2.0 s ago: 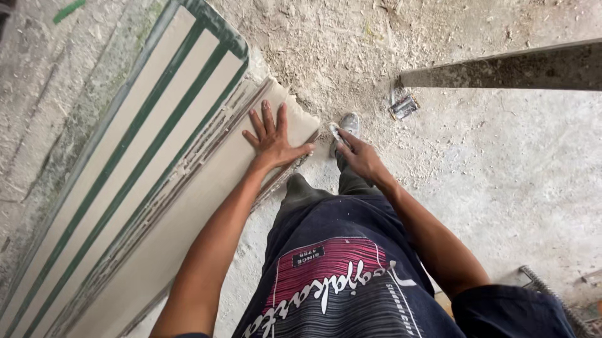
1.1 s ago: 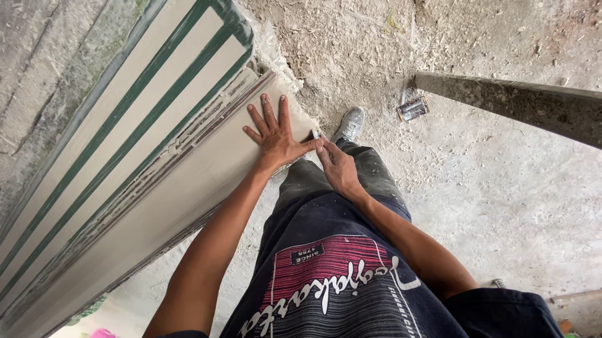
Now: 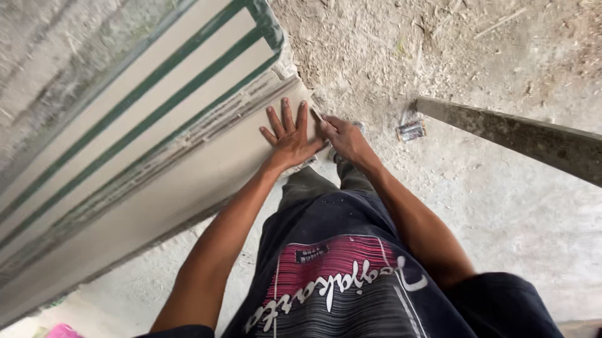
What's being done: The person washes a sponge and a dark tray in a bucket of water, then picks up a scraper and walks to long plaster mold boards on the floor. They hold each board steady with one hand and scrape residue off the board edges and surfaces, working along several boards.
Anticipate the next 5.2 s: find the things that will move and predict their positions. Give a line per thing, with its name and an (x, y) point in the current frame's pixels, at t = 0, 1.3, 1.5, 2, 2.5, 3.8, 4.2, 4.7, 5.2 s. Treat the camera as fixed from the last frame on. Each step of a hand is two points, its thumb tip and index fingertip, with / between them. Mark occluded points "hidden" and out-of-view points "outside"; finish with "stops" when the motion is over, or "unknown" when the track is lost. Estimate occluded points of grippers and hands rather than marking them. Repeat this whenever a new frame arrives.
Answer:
plaster-coated metal scraper: (320, 119) (329, 135) (308, 91) (331, 117) (236, 118) (267, 38) (147, 122) (144, 121) (108, 153)
left hand: (325, 143)/(301, 103) (315, 151)/(293, 103) (311, 153)/(291, 103) (294, 134)/(273, 108) (233, 156)/(205, 145) (198, 157)/(165, 177) (205, 144)/(166, 165) (135, 186)/(109, 214) (133, 191)/(107, 208)
right hand: (328, 128)/(328, 122) (329, 132)/(327, 131) (309, 89)/(310, 96) (337, 122)/(338, 122) (234, 125)/(223, 110) (274, 50)/(261, 53) (154, 119)/(152, 127) (146, 125)/(145, 122) (106, 157)/(105, 150)

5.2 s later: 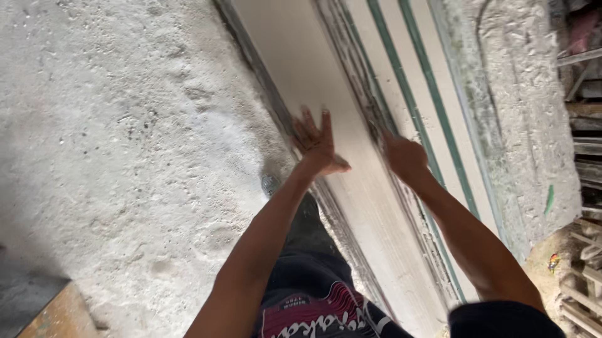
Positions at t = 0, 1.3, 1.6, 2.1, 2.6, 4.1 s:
plaster-coated metal scraper: (387, 139) outside outside outside outside outside
left hand: (352, 168)/(323, 108) outside outside outside outside outside
right hand: (387, 142)/(387, 130) outside outside outside outside outside

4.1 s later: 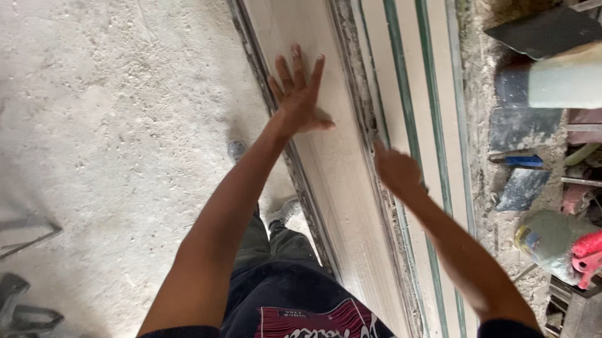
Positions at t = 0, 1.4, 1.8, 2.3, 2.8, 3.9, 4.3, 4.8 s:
plaster-coated metal scraper: (380, 146) outside outside (342, 27) outside (405, 251) (413, 315) outside
left hand: (331, 129)/(319, 55) (334, 161)/(330, 100) (276, 61)/(289, 54) outside outside (351, 277)/(352, 244) outside/(372, 318) outside
right hand: (378, 143)/(378, 134) outside outside (330, 33)/(337, 34) outside (406, 269)/(409, 252) (417, 327)/(420, 317) outside

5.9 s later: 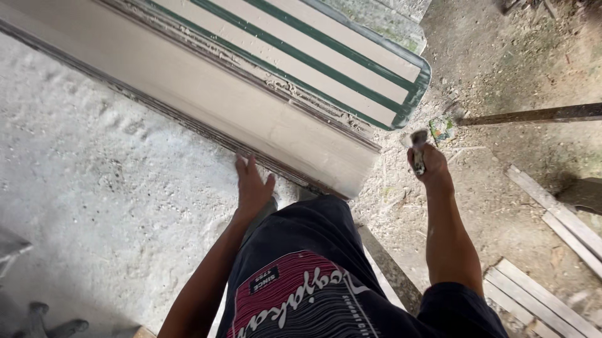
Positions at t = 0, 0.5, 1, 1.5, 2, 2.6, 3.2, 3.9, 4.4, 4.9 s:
plaster-coated metal scraper: (419, 154) (408, 115) (312, 75) (153, 15) outside outside outside outside outside outside
left hand: (272, 175)/(250, 153) (239, 189)/(210, 176) (178, 153)/(152, 143) (16, 121)/(10, 120) outside outside outside outside outside outside
right hand: (423, 138)/(418, 139) (415, 100)/(413, 95) (299, 78)/(301, 81) (141, 16)/(148, 21) outside outside outside outside outside outside

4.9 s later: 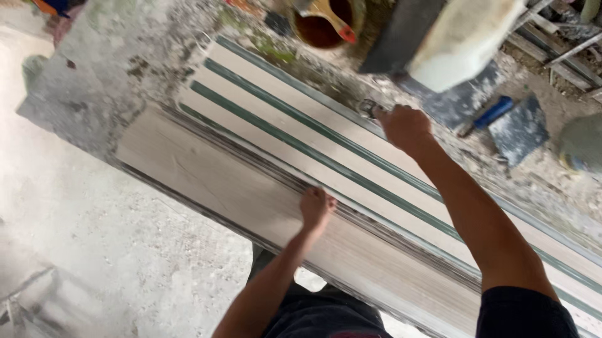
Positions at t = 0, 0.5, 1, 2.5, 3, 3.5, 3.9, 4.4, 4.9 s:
plaster-coated metal scraper: (376, 112) (256, 42) (342, 119) (437, 163) (485, 204) outside outside (529, 214) (551, 242)
left hand: (325, 181)/(328, 189) (335, 189)/(339, 197) (328, 214)/(330, 216) (313, 191)/(308, 197) (334, 218)/(317, 206) (450, 248)/(442, 234) outside (516, 222)/(524, 206) (542, 244)/(549, 229)
right hand: (385, 121)/(376, 110) (274, 48)/(260, 39) (352, 131)/(356, 131) (455, 179)/(438, 166) (496, 212)/(491, 209) outside outside (581, 305)/(569, 285) outside

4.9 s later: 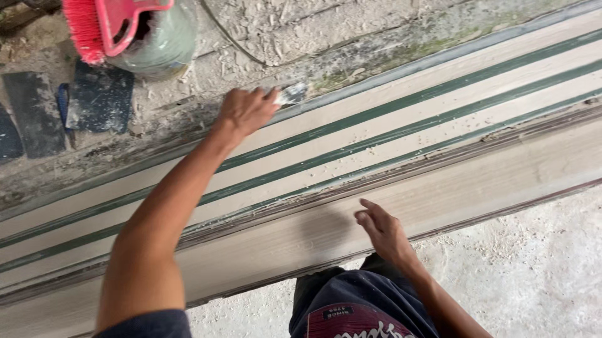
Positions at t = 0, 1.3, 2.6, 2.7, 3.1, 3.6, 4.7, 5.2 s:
plaster-coated metal scraper: (281, 98) (441, 44) outside outside (498, 6) outside (387, 127) (263, 82)
left hand: (272, 109)/(269, 90) (433, 53)/(438, 32) outside outside (493, 9)/(486, 3) outside (209, 190)/(207, 197) (149, 211)/(162, 215)
right hand: (363, 215)/(363, 201) (502, 185)/(491, 177) (522, 206)/(510, 198) (520, 208)/(510, 199) (521, 219)/(511, 210) (533, 228)/(522, 220) (377, 140)/(376, 139) (251, 90)/(272, 83)

